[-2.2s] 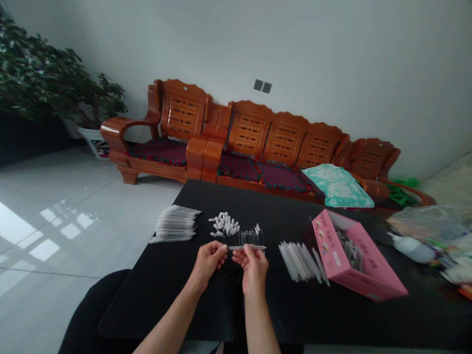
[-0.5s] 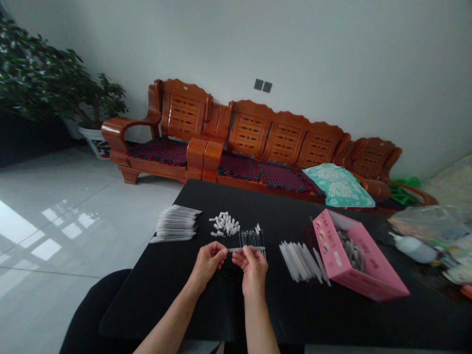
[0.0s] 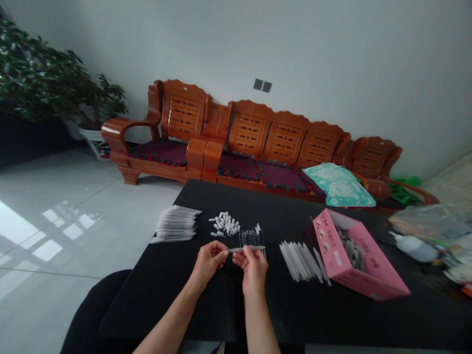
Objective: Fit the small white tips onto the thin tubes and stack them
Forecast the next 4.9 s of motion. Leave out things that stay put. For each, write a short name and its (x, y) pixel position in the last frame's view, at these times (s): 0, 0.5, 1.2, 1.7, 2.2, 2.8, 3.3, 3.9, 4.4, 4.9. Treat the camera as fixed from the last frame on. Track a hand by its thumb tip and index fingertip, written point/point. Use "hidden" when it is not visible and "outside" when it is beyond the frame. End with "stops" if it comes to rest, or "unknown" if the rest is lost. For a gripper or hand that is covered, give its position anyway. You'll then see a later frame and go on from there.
translucent pen tube: (246, 249) (248, 249) (253, 252) (236, 249) (225, 256) (225, 255) (226, 257) (222, 255) (173, 244) (166, 242)
small white pen cap: hidden (215, 234) (218, 234) (218, 237) (211, 241) (216, 246) (218, 249) (214, 244) hidden hidden
left hand: (231, 250)/(227, 253) (230, 249)/(228, 255) (213, 236)/(216, 233) (215, 237)/(218, 235) (209, 236)/(213, 236) (216, 238)/(218, 237) (216, 239)/(217, 236) (215, 238)/(214, 229) (160, 238)/(157, 237) (156, 240)/(151, 238)
right hand: (245, 245)/(247, 247) (246, 244)/(247, 247) (253, 247)/(252, 250) (237, 249)/(232, 243) (224, 258)/(219, 254) (225, 256)/(218, 248) (224, 255)/(217, 253) (221, 252)/(215, 250) (231, 250)/(227, 250) (270, 252)/(268, 250)

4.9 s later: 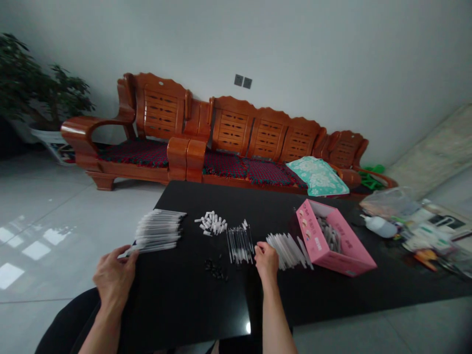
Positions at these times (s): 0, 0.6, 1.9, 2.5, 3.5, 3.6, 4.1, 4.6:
translucent pen tube: hidden (270, 250) (246, 255) (247, 255) (246, 233) (243, 234) (222, 244) (253, 250)
thin ink refill: hidden hidden hidden (230, 244) (220, 246) (221, 245) (213, 251) hidden
left hand: (136, 249)/(130, 247) (160, 243)/(159, 237) (226, 243)/(224, 241) (223, 237)/(223, 239) (213, 250)/(215, 251) (213, 250)/(216, 251) (206, 238)/(208, 228) (198, 236)/(199, 228)
right hand: (257, 246)/(255, 244) (274, 255)/(274, 253) (248, 249)/(247, 256) (248, 249)/(248, 256) (249, 230)/(247, 233) (246, 230)/(245, 234) (218, 243)/(219, 246) (254, 248)/(254, 249)

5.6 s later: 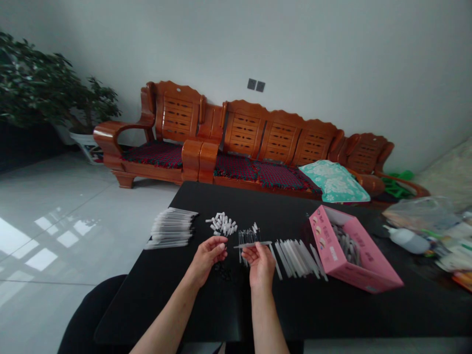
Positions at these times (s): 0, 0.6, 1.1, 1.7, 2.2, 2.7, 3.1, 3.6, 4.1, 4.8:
translucent pen tube: (255, 244) (249, 242) (246, 242) (245, 243) (245, 243) (246, 244) (246, 244) (247, 243) (246, 244) (249, 253)
left hand: (226, 245)/(227, 242) (225, 247)/(225, 248) (227, 247)/(226, 249) (229, 251)/(225, 247) (230, 248)/(227, 254) (230, 249)/(227, 247) (230, 249)/(227, 250) (227, 244)/(227, 249) (226, 243)/(227, 252) (216, 236)/(219, 234)
right hand: (257, 242)/(257, 245) (253, 237)/(251, 242) (249, 239)/(247, 242) (248, 239)/(246, 244) (249, 240)/(248, 244) (249, 240)/(248, 245) (249, 240)/(248, 245) (249, 239)/(248, 244) (248, 239)/(247, 244) (250, 244)/(247, 246)

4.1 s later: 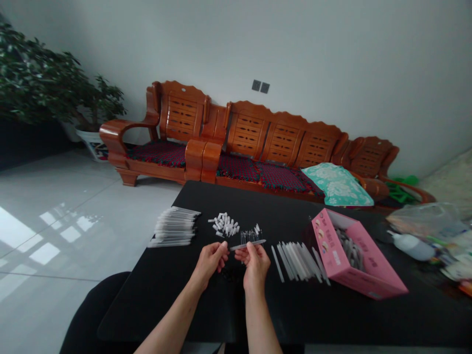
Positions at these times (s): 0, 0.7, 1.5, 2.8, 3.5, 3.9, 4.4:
translucent pen tube: (248, 245) (251, 254) (226, 253) (224, 251) (219, 257) (170, 245) (171, 244)
left hand: (228, 244)/(229, 253) (218, 236)/(221, 234) (216, 239)/(218, 237) (215, 238)/(218, 232) (208, 252)/(213, 252) (171, 236)/(175, 235) (169, 239)/(172, 235)
right hand: (251, 241)/(249, 245) (252, 245)/(249, 247) (230, 256)/(225, 255) (227, 252)/(221, 256) (231, 254)/(229, 257) (253, 253)/(250, 256) (275, 261)/(273, 260)

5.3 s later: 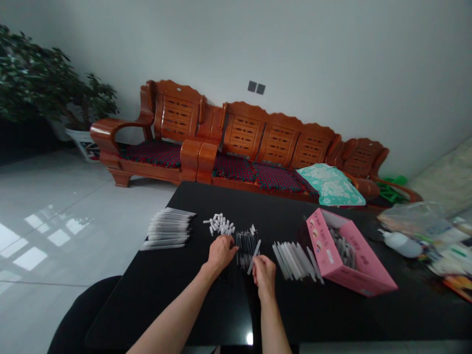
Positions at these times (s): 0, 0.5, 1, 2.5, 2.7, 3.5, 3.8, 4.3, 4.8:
translucent pen tube: (254, 257) (254, 258) (255, 258) (251, 247) (240, 249) (262, 257) (262, 257) (258, 253) (245, 248)
thin ink refill: hidden (236, 247) (227, 244) (234, 256) (226, 257) hidden hidden hidden hidden
small black pen tip: hidden hidden hidden hidden hidden hidden (236, 263) (222, 256) (225, 254)
left hand: (236, 248)/(233, 245) (230, 247)/(229, 245) (225, 243)/(226, 243) (228, 248)/(232, 252) (217, 239)/(229, 238) (222, 257)/(226, 256) (235, 265)/(242, 263) (225, 254)/(224, 252) (225, 255)/(225, 254)
right hand: (254, 257)/(254, 265) (253, 257)/(252, 265) (255, 257)/(253, 264) (247, 247)/(247, 247) (235, 249)/(235, 250) (261, 259)/(260, 258) (261, 259)/(259, 257) (256, 253)/(255, 253) (242, 246)/(244, 246)

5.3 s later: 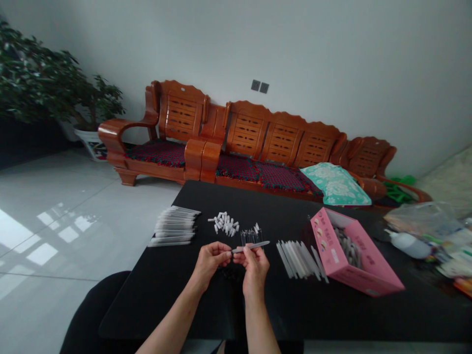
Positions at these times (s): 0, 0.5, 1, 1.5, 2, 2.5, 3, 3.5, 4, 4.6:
left hand: (233, 253)/(231, 251) (233, 251)/(232, 251) (234, 254)/(233, 245) (235, 253)/(232, 251) (233, 250)/(232, 251) (232, 249)/(231, 257) (232, 249)/(231, 258) (234, 250)/(231, 258) (211, 237)/(212, 234) (216, 230)/(216, 228)
right hand: (246, 245)/(248, 245) (247, 246)/(248, 246) (248, 247)/(249, 249) (248, 246)/(248, 248) (248, 246)/(248, 248) (247, 246)/(247, 248) (246, 246)/(247, 248) (246, 245)/(246, 248) (256, 244)/(255, 248) (253, 249)/(253, 252)

